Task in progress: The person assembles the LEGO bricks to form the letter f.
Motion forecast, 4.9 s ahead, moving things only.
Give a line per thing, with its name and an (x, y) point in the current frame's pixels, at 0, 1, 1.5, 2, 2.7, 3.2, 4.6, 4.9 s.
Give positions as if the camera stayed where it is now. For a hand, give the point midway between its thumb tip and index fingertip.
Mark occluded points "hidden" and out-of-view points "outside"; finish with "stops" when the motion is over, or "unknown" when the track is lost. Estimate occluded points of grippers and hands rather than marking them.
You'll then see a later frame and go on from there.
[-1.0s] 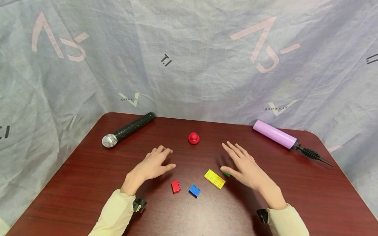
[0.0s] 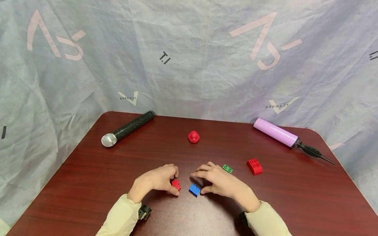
small red LEGO brick: (176, 186) (184, 186) (194, 186) (199, 188) (200, 190) (200, 191) hidden (204, 199)
blue LEGO brick: (195, 190) (200, 188) (204, 184) (205, 185) (205, 188) (206, 189) (204, 191) (205, 192)
left hand: (178, 188) (187, 189) (198, 189) (202, 192) (203, 193) stops
right hand: (198, 185) (202, 191) (206, 189) (208, 190) (207, 193) (207, 194) (204, 192) (204, 190)

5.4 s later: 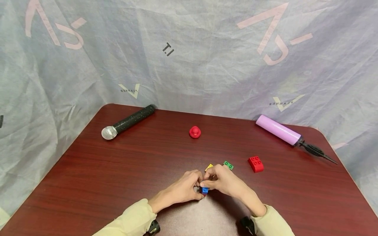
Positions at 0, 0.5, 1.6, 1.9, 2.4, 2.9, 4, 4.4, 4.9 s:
flat yellow LEGO plate: (210, 167) (210, 167) (210, 167) (216, 173) (216, 171) (212, 177) (208, 184) stops
right hand: (203, 185) (204, 185) (218, 173) (217, 179) (219, 175) (215, 183) (209, 189) (209, 190) (207, 187)

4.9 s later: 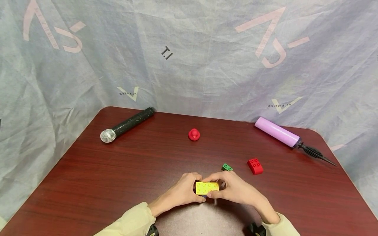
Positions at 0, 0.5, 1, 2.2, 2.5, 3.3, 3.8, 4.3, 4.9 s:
green LEGO brick: (227, 168) (227, 168) (227, 168) (227, 168) (227, 168) (227, 168) (227, 171) (221, 174) (207, 185)
right hand: (206, 190) (207, 191) (205, 188) (205, 189) (212, 178) (227, 169) (227, 172) (222, 177) (207, 189)

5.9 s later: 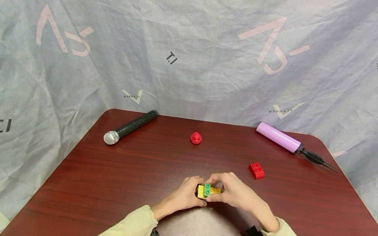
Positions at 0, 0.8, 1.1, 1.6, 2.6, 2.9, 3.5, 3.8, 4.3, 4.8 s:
curved red LEGO brick: (257, 170) (257, 170) (257, 170) (257, 170) (257, 170) (257, 170) (258, 172) (251, 170) (234, 177) (222, 185)
right hand: (208, 194) (207, 188) (207, 189) (207, 189) (247, 159) (259, 160) (257, 171) (248, 169) (230, 174) (216, 182)

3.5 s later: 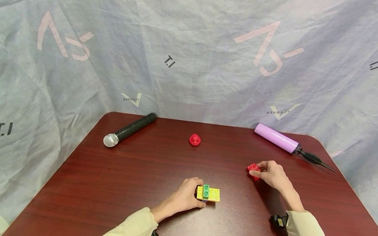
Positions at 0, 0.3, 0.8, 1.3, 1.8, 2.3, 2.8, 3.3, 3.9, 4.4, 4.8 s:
curved red LEGO brick: (254, 171) (247, 170) (229, 176) (217, 184) (213, 188) stops
right hand: (255, 171) (247, 169) (228, 175) (215, 183) (210, 188) (210, 188) (210, 188) (210, 190) (209, 190) stops

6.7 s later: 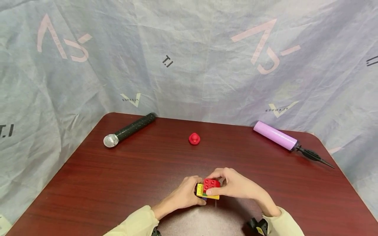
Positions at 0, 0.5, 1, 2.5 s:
blue LEGO brick: hidden (207, 196) (211, 189) (210, 183)
flat yellow LEGO plate: (207, 193) (210, 189) (214, 183) (212, 179)
green LEGO brick: (205, 195) (208, 189) (212, 179) (210, 173)
curved red LEGO brick: (211, 186) (213, 179) (218, 171) (215, 169)
left hand: (209, 197) (210, 197) (214, 194) (213, 191)
right hand: (207, 188) (211, 181) (215, 171) (212, 169)

